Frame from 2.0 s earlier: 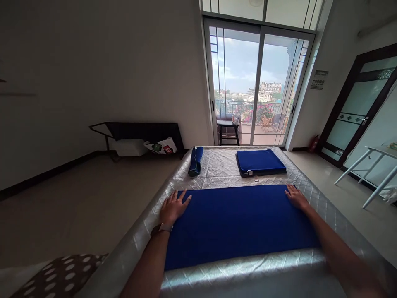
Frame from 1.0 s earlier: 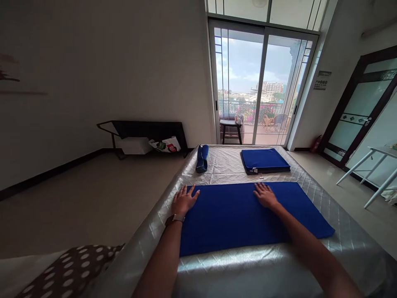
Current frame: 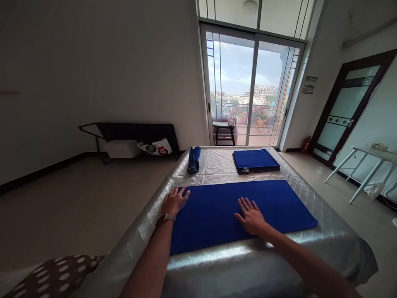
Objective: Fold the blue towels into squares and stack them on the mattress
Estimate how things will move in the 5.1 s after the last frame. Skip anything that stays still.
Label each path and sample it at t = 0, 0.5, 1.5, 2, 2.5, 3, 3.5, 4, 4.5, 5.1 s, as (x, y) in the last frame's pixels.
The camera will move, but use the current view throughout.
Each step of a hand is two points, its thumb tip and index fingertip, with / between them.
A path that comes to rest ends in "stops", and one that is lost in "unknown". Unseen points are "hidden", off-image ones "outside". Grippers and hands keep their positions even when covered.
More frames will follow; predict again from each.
left hand: (188, 190)/(183, 185) (186, 189)/(183, 183) (184, 228)/(184, 213) (179, 234)/(185, 222) unknown
right hand: (235, 212)/(239, 199) (290, 207)/(292, 197) (248, 198)/(249, 189) (272, 184)/(274, 178) (276, 183)/(278, 178) (277, 183)/(278, 177) (284, 181)/(279, 178) (284, 179)/(282, 179) (284, 177)/(284, 178) (284, 178)/(285, 179)

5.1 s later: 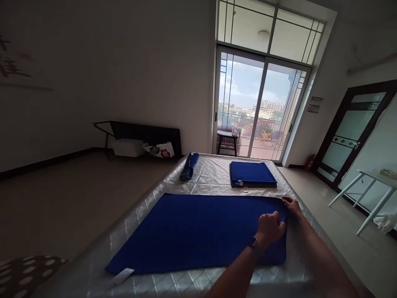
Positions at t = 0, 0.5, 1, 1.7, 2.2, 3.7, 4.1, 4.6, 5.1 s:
blue towel with white tag: (210, 229) (208, 229) (198, 229) (184, 238) (186, 237) (238, 246) (233, 257) (236, 278) (302, 277)
left hand: (280, 223)/(279, 223) (288, 230)/(288, 228) (268, 224)/(267, 224) (105, 257)/(109, 264) (108, 263)/(114, 265) (144, 291)/(148, 283) (153, 263)/(157, 246) (139, 280)/(153, 257) outside
right hand: (280, 197)/(281, 198) (278, 197)/(278, 196) (260, 174)/(257, 175) (166, 188)/(158, 189) (165, 193)/(162, 194) (290, 180)/(281, 175) (320, 209)/(309, 200) (332, 225)/(318, 208) (325, 187)/(318, 183)

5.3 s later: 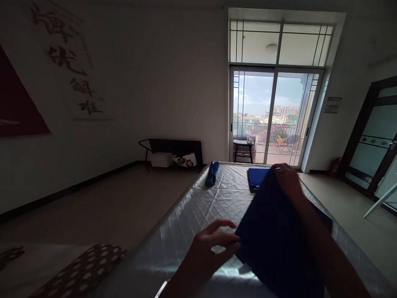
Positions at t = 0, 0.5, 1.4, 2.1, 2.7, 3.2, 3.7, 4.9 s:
blue towel with white tag: (273, 236) (237, 234) (245, 234) (248, 193) (242, 219) (240, 224) (239, 226) (239, 227)
left hand: (236, 244)/(240, 241) (201, 256)/(202, 259) (192, 216)/(190, 210) (211, 168)/(209, 167) (206, 234)/(207, 234) (200, 245)/(203, 247) (198, 249)/(201, 249) (262, 235)/(260, 223)
right hand: (273, 167)/(269, 167) (268, 255)/(265, 259) (312, 239)/(307, 224) (294, 174)/(292, 176) (277, 244)/(273, 246) (282, 254)/(277, 259) (282, 258)/(277, 265) (261, 238)/(264, 225)

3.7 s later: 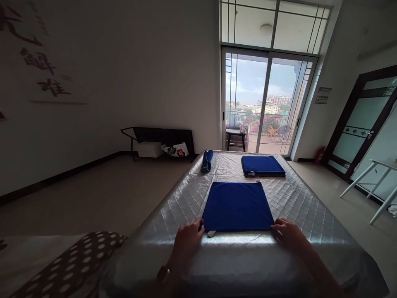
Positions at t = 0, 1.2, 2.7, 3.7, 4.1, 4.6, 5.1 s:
left hand: (201, 225)/(203, 225) (257, 211)/(256, 202) (246, 198)/(242, 191) (234, 191)/(225, 185) (245, 189)/(241, 185) (223, 188)/(215, 183) (222, 188)/(214, 183)
right hand: (274, 227)/(270, 233) (257, 214)/(259, 204) (255, 200)/(257, 193) (252, 189)/(255, 184) stops

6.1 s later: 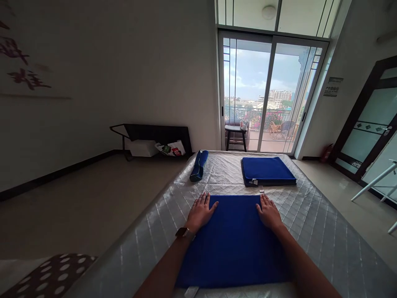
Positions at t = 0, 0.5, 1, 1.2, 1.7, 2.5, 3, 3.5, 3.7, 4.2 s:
left hand: (217, 202)/(208, 194) (217, 202)/(208, 193) (217, 201)/(207, 193) (237, 200)/(229, 191) (231, 202)/(226, 194) (219, 202)/(209, 194) (242, 204)/(236, 194) (224, 208)/(218, 199) (213, 208)/(204, 199) (215, 207)/(207, 199)

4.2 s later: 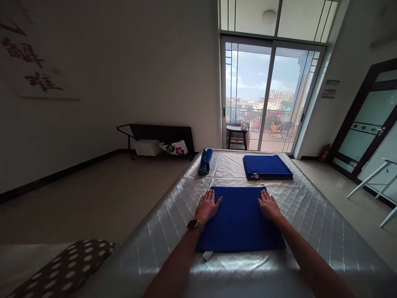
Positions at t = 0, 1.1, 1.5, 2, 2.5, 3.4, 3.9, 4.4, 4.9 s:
left hand: (220, 197)/(212, 190) (221, 211)/(212, 201) (217, 212)/(208, 202) (266, 224)/(261, 210) (214, 225)/(207, 211) (273, 232)/(266, 217) (215, 227)/(209, 213) (218, 222)/(205, 212) (251, 201)/(245, 194)
right hand: (258, 199)/(260, 191) (258, 204)/(261, 195) (260, 213)/(263, 202) (262, 221)/(263, 208) (260, 218)/(263, 207) (263, 234)/(262, 218) (262, 232)/(264, 218) (258, 203)/(261, 195) (258, 204)/(261, 195)

